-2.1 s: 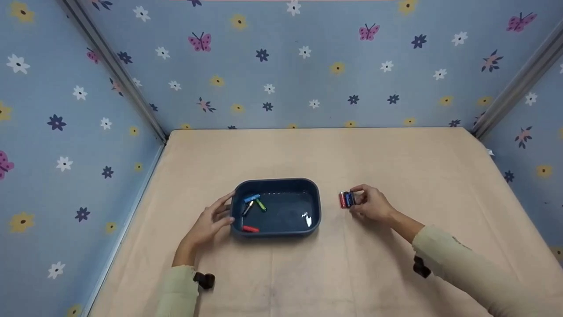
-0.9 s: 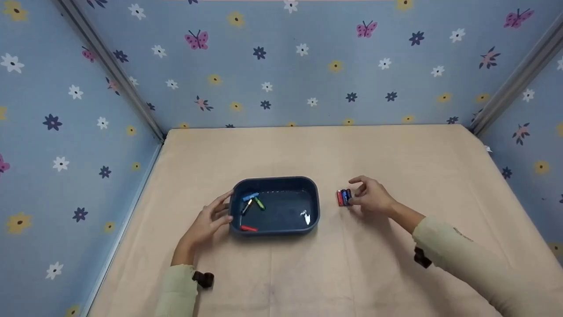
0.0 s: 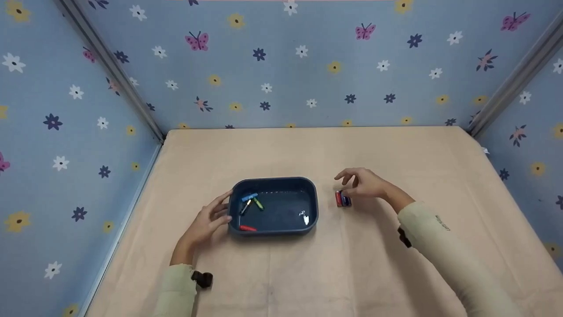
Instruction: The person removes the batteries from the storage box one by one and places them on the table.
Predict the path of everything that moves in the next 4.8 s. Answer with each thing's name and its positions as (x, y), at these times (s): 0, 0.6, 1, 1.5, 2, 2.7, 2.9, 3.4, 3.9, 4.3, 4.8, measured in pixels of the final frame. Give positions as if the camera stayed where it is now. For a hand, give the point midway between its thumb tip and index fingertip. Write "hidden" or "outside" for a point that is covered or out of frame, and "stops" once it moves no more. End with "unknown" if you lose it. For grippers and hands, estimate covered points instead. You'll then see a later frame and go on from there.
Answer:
right hand: (332, 183) (314, 178) (299, 175) (282, 175) (261, 179) (252, 193) (252, 197) (246, 201) (245, 201) (247, 204) (254, 207)

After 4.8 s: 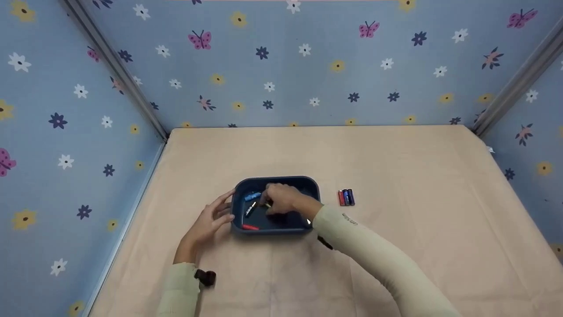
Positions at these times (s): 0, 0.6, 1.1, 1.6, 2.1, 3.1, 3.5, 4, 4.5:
green battery: (267, 203) (274, 203) (277, 207) (279, 208) (278, 202) (293, 189) (309, 182) (330, 181) (354, 182)
right hand: (257, 206) (262, 203) (269, 205) (271, 207) (270, 201) (284, 187) (300, 180) (321, 180) (344, 180)

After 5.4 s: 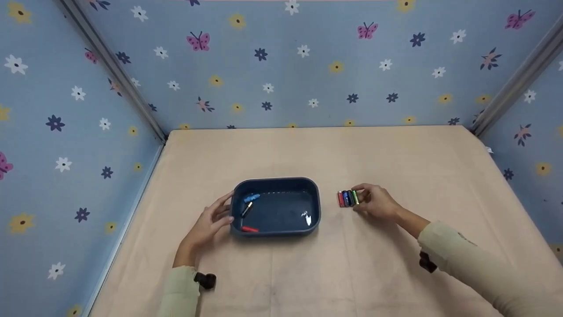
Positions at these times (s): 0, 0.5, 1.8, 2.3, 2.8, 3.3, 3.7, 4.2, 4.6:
right hand: (346, 196) (345, 195) (325, 176) (308, 175) (290, 176) (273, 183) (261, 191) (253, 206) (248, 222)

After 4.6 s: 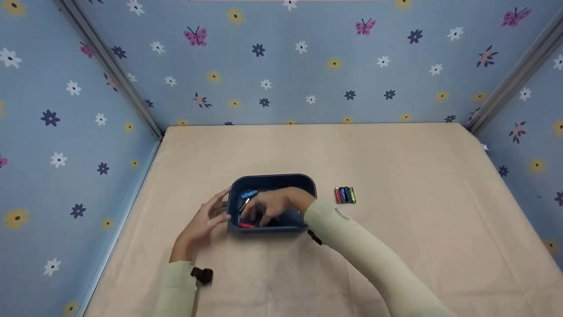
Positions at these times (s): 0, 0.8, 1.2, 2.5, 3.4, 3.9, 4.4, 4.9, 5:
red battery: (246, 225) (249, 227) hidden hidden (273, 216) (276, 208) (281, 206) (291, 196) (294, 193)
right hand: (245, 218) (247, 220) (260, 220) (268, 218) (269, 215) (270, 206) (275, 203) (286, 193) (288, 191)

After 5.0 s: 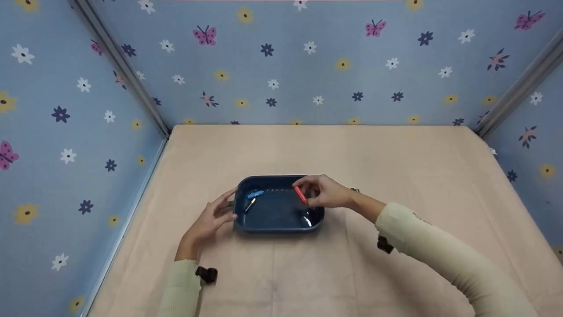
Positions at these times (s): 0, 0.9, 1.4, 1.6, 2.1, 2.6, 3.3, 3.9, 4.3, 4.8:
red battery: (300, 194) (336, 186) (361, 189) (366, 191) (364, 195) stops
right hand: (294, 192) (328, 183) (354, 187) (359, 188) (357, 192) (355, 194) (355, 189) (351, 176) (338, 168) (319, 173)

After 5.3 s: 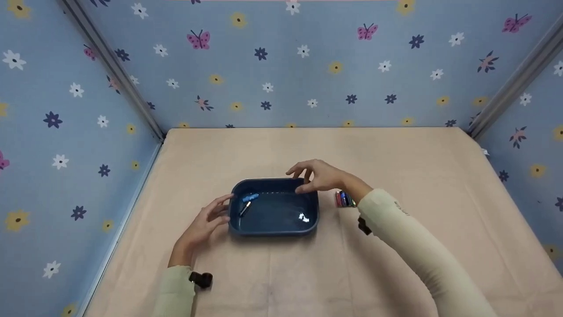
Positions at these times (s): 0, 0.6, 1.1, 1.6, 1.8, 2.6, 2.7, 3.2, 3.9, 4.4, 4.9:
light blue battery: (250, 197) (250, 197) (250, 197) (250, 197) (250, 197) (250, 199) (250, 199) (258, 201) (257, 202) (262, 208) (268, 212)
right hand: (286, 179) (260, 185) (252, 187) (247, 195) (247, 197) (250, 200) (249, 200) (253, 200) (250, 200) (254, 206) (261, 210)

